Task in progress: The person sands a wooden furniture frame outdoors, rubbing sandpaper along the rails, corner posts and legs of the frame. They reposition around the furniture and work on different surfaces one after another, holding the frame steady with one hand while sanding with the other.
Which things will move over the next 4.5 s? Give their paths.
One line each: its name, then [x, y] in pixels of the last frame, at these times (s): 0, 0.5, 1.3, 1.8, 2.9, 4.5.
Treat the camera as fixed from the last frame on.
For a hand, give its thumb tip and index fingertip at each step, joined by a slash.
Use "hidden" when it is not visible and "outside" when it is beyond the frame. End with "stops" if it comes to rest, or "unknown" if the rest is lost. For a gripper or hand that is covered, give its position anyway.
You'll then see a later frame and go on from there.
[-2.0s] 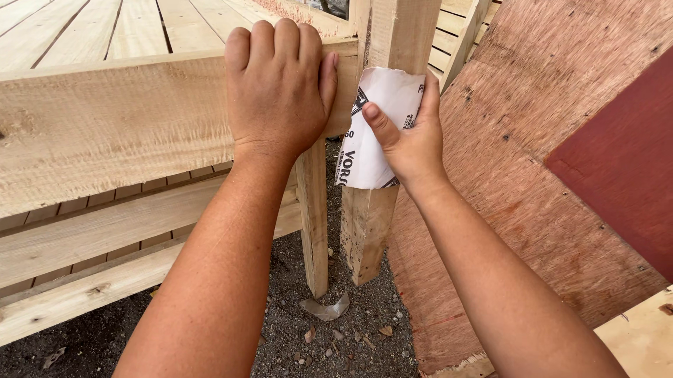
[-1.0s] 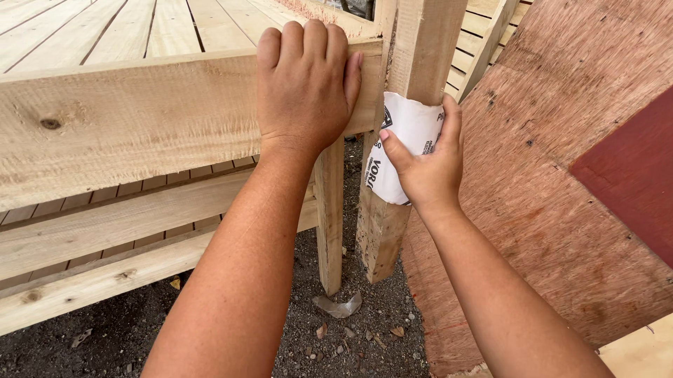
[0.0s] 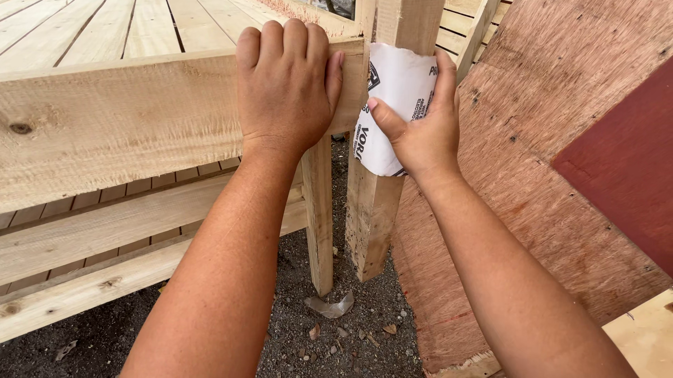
sandpaper sheet with white printed backing: [394, 105] [381, 162] [380, 198] [369, 254] [387, 180] outside
left hand: [334, 49]/[305, 45] [335, 59]/[306, 55] [330, 48]/[300, 63] [334, 47]/[299, 60] [338, 49]/[307, 59] [339, 47]/[307, 60]
right hand: [370, 109]/[440, 58] [398, 130]/[422, 105] [397, 175]/[417, 148] [383, 233]/[398, 210] [413, 151]/[418, 129] outside

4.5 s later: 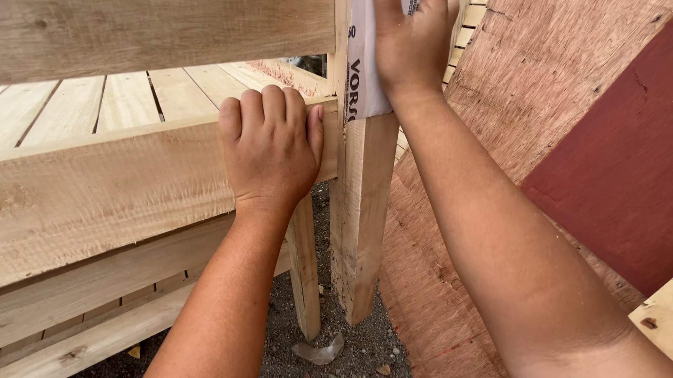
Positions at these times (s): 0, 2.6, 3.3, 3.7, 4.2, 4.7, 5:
sandpaper sheet with white printed backing: [370, 58] [367, 338] outside outside outside outside outside
left hand: [314, 103]/[283, 115] [317, 192]/[302, 157] outside/[269, 346] outside/[261, 348] outside/[241, 335] outside/[236, 321] outside/[233, 316]
right hand: outside [350, 342]/[384, 309] [329, 336]/[325, 309] [371, 355]/[345, 318] [353, 323]/[328, 286] [339, 280]/[321, 234] [325, 365]/[308, 333]

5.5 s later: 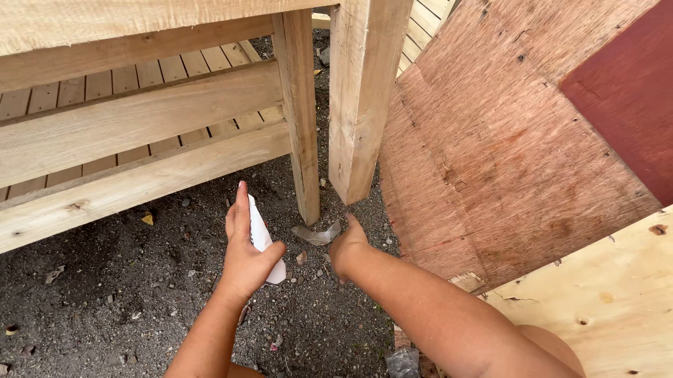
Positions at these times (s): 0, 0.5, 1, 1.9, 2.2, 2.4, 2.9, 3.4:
sandpaper sheet with white printed backing: [264, 237] [259, 211] [258, 193] [310, 58] [310, 88] [307, 123] [310, 122] [310, 97]
left hand: [279, 247]/[239, 180] [276, 216]/[244, 178] [273, 189]/[252, 163] [326, 59]/[331, 64] [323, 101]/[330, 119] [321, 121]/[327, 126] [310, 95]/[323, 117] [310, 85]/[324, 105]
right hand: [341, 259]/[330, 230] [345, 225]/[339, 194] [339, 202]/[336, 168] [362, 76]/[380, 49] [354, 73]/[367, 53] [348, 79]/[358, 68] [340, 80]/[378, 56] [338, 84]/[378, 66]

